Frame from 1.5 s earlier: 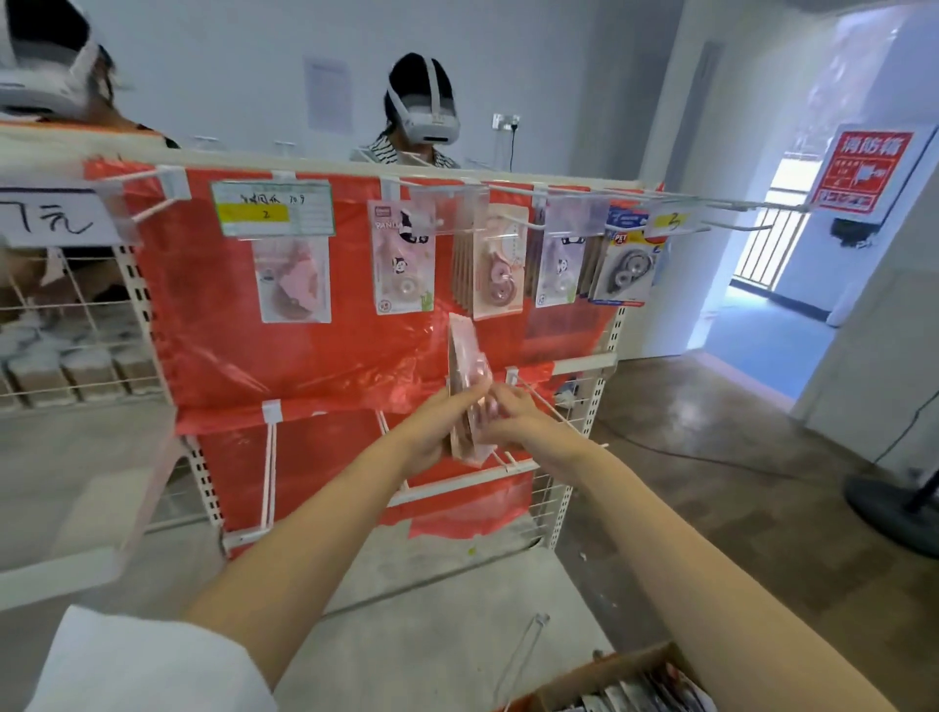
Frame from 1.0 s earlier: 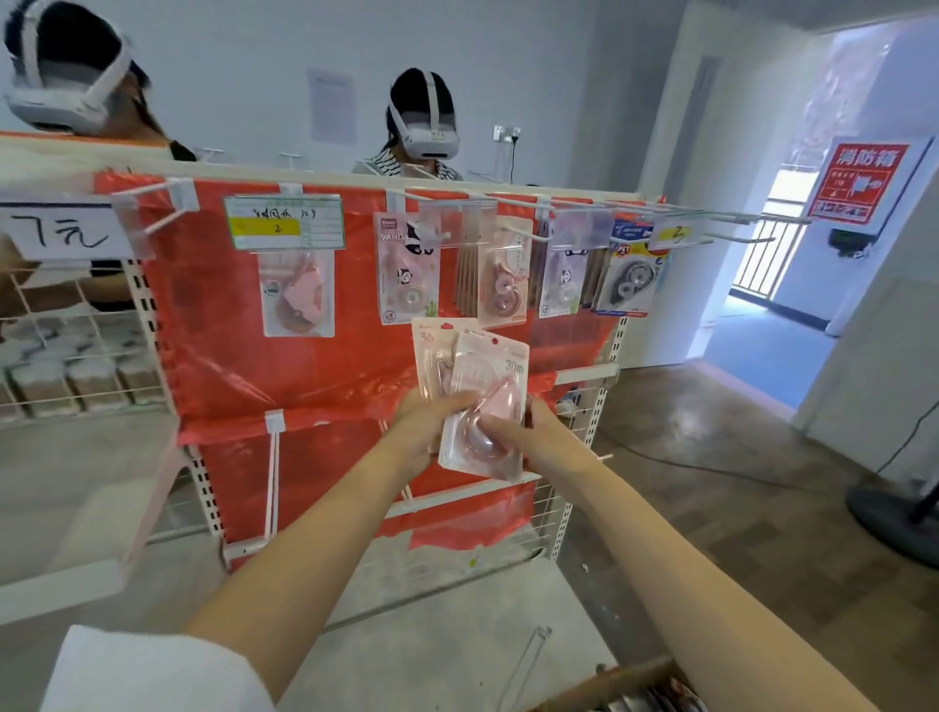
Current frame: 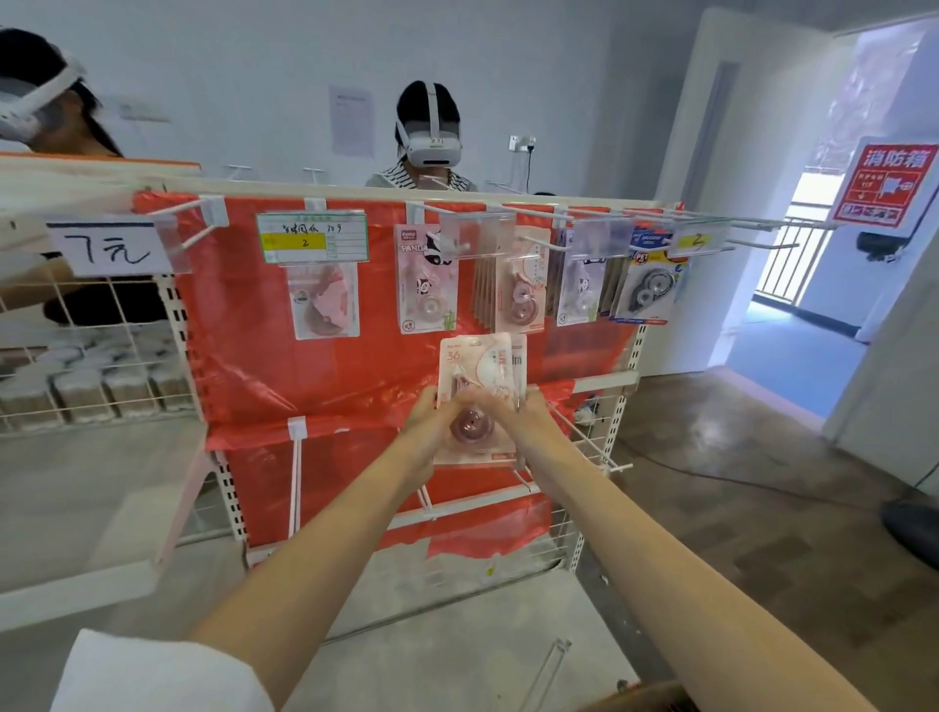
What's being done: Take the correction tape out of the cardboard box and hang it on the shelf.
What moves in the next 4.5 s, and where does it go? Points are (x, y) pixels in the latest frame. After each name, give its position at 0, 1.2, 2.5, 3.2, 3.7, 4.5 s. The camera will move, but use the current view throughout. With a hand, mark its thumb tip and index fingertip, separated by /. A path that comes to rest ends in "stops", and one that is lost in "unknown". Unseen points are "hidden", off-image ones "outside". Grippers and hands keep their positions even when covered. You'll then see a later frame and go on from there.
peach correction tape pack: (475, 398) (578, 318) (534, 281) (525, 280) stops
pink 30m correction tape pack: (516, 385) (496, 352) (480, 355) (457, 355) (368, 355) (349, 333)
left hand: (477, 389)/(469, 389) (491, 359)/(494, 343) (477, 360)/(476, 344) (456, 364)/(441, 327) (365, 374)/(346, 358) (343, 413)/(338, 425)
right hand: (481, 387)/(498, 392) (563, 346)/(583, 314) (517, 307)/(532, 297) (513, 359)/(527, 366) (375, 385)/(389, 377) (365, 357)/(394, 354)

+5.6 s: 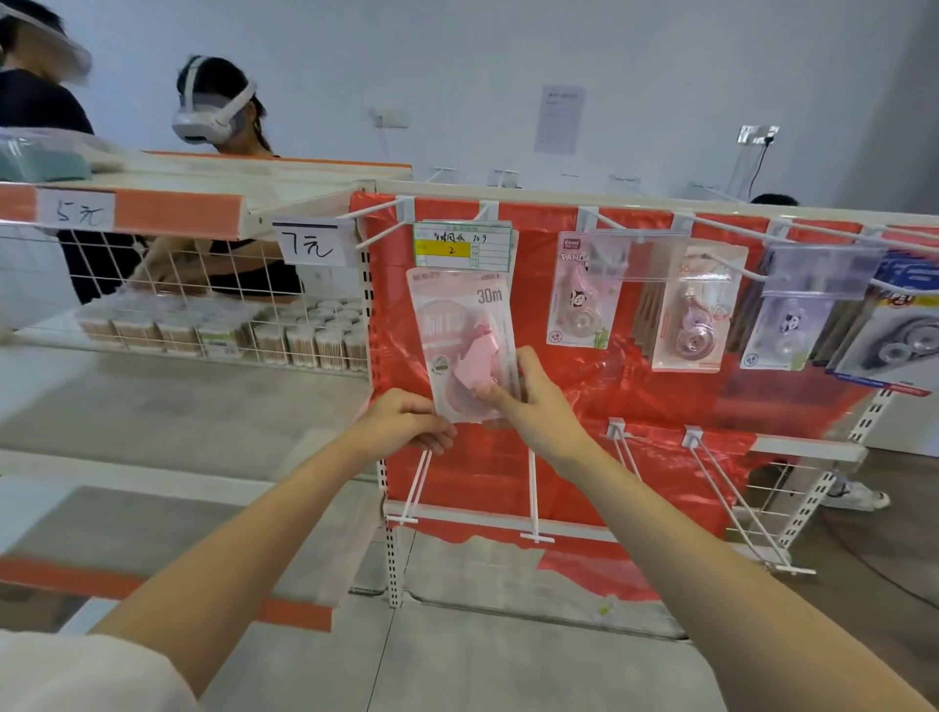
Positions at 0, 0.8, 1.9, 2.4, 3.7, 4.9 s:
pink 30m correction tape pack: (467, 345) (463, 333) (478, 317) (473, 302) hidden hidden
left hand: (445, 425)/(453, 434) (435, 406)/(453, 389) (469, 371)/(442, 383) (425, 397)/(426, 386) (846, 630)/(831, 623) outside
right hand: (476, 379)/(496, 375) (470, 362)/(492, 361) (477, 367)/(500, 364) (477, 321)/(504, 329) (891, 661)/(886, 642) outside

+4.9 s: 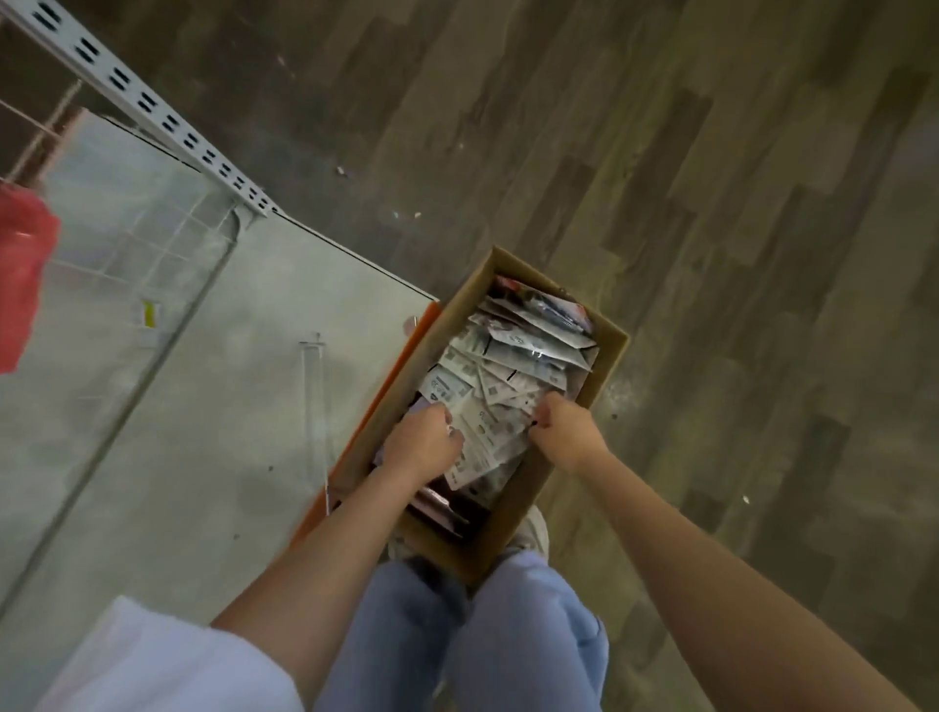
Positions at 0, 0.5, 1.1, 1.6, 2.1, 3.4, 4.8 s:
pink panda correction tape pack: hidden hidden (461, 407) (486, 380) hidden hidden hidden
left hand: (456, 426)/(449, 416) (520, 366)/(498, 379) (455, 421)/(454, 419) (437, 455)/(410, 475) unknown
right hand: (534, 428)/(536, 415) (549, 401)/(551, 375) (561, 444)/(554, 434) (482, 390)/(477, 402) unknown

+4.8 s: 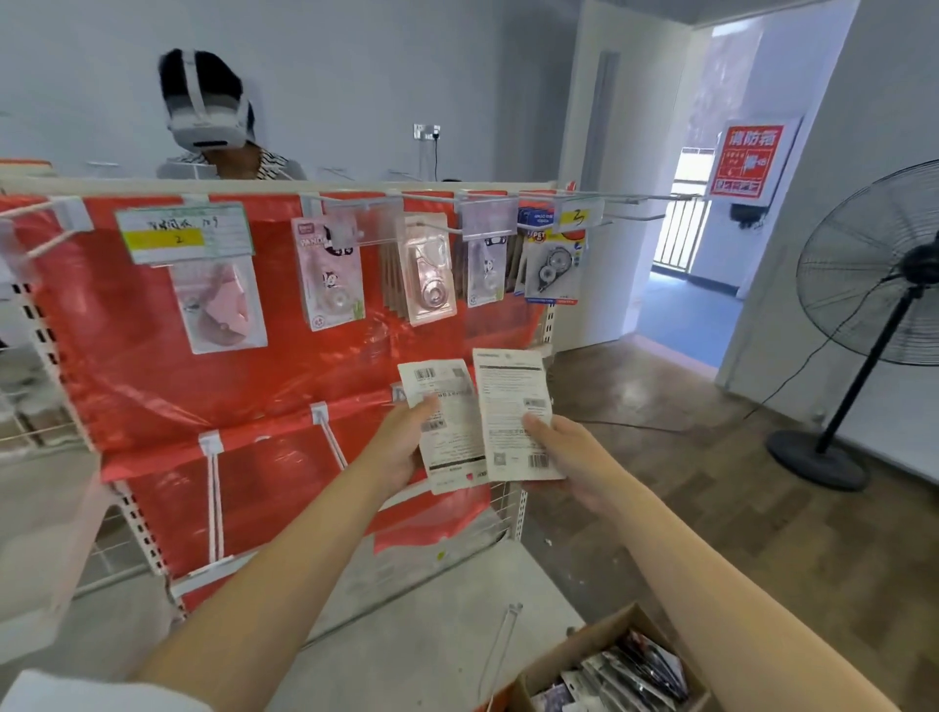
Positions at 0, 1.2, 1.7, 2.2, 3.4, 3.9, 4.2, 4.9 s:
pink panda correction tape pack: (516, 414) (503, 437) (483, 453) (453, 419) (305, 417) (297, 378) (304, 369) (307, 366)
pink panda correction tape pack: (445, 424) (433, 422) (436, 426) (436, 417) (353, 366) (357, 300) (368, 287) (355, 276)
left hand: (442, 406)/(458, 397) (450, 435)/(446, 423) (446, 413)/(448, 419) (466, 419)/(482, 431) (321, 413)/(304, 402) (312, 378)/(309, 371) (320, 367)/(313, 365) (321, 369)/(309, 361)
right hand: (522, 417)/(505, 427) (511, 439)/(502, 440) (478, 456)/(492, 452) (457, 455)/(451, 426) (362, 386)/(381, 378) (367, 327)/(380, 313) (375, 319)/(386, 309) (358, 319)/(369, 310)

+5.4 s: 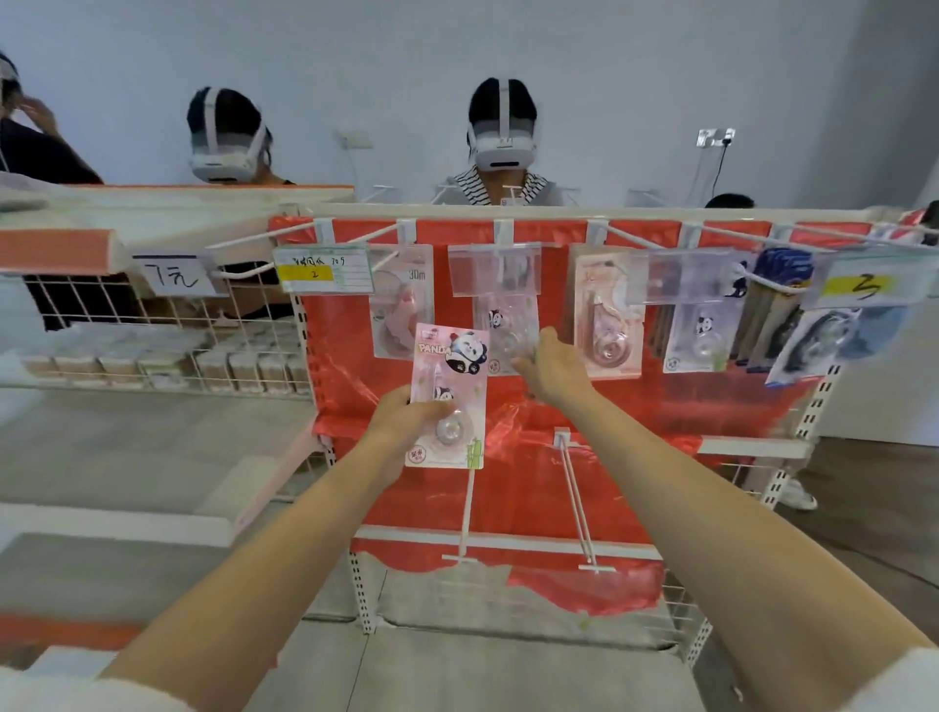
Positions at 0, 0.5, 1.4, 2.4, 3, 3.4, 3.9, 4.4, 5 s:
pink panda correction tape pack: (448, 396) (458, 398) (524, 358) (500, 320) (499, 307) stops
left hand: (456, 408)/(454, 400) (460, 410)/(463, 394) (508, 439)/(512, 445) (457, 423)/(458, 401) (450, 438)/(455, 437) (603, 519)/(605, 511) (843, 698)/(840, 690) outside outside
right hand: (519, 358)/(541, 347) (486, 445)/(481, 422) (526, 398)/(540, 384) (487, 356)/(501, 368) (504, 397)/(515, 394) (667, 486)/(674, 477) outside outside outside

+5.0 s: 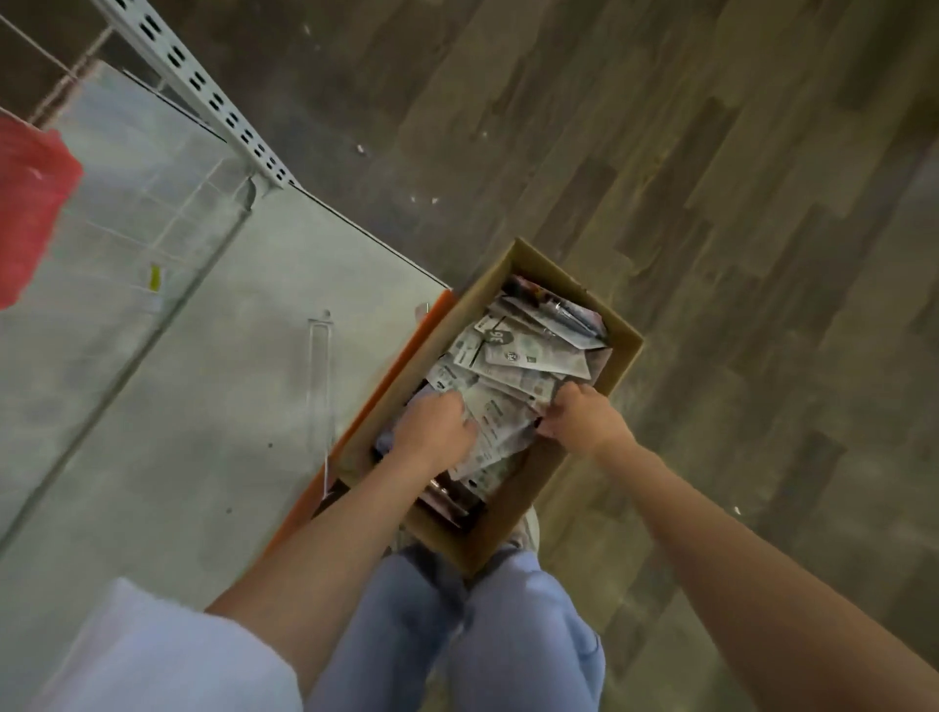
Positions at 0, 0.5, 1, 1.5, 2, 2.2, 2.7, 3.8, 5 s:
blue 36 correction tape pack: (528, 348) (528, 347) (484, 383) (487, 526) hidden hidden hidden hidden hidden
purple panda correction tape pack: hidden hidden (439, 390) (338, 426) hidden hidden hidden hidden hidden
left hand: (473, 412)/(459, 407) (505, 349)/(489, 356) (449, 377)/(442, 368) (328, 378)/(344, 407) unknown
right hand: (545, 418)/(554, 400) (569, 390)/(570, 374) (568, 434)/(564, 411) (445, 525)/(513, 390) unknown

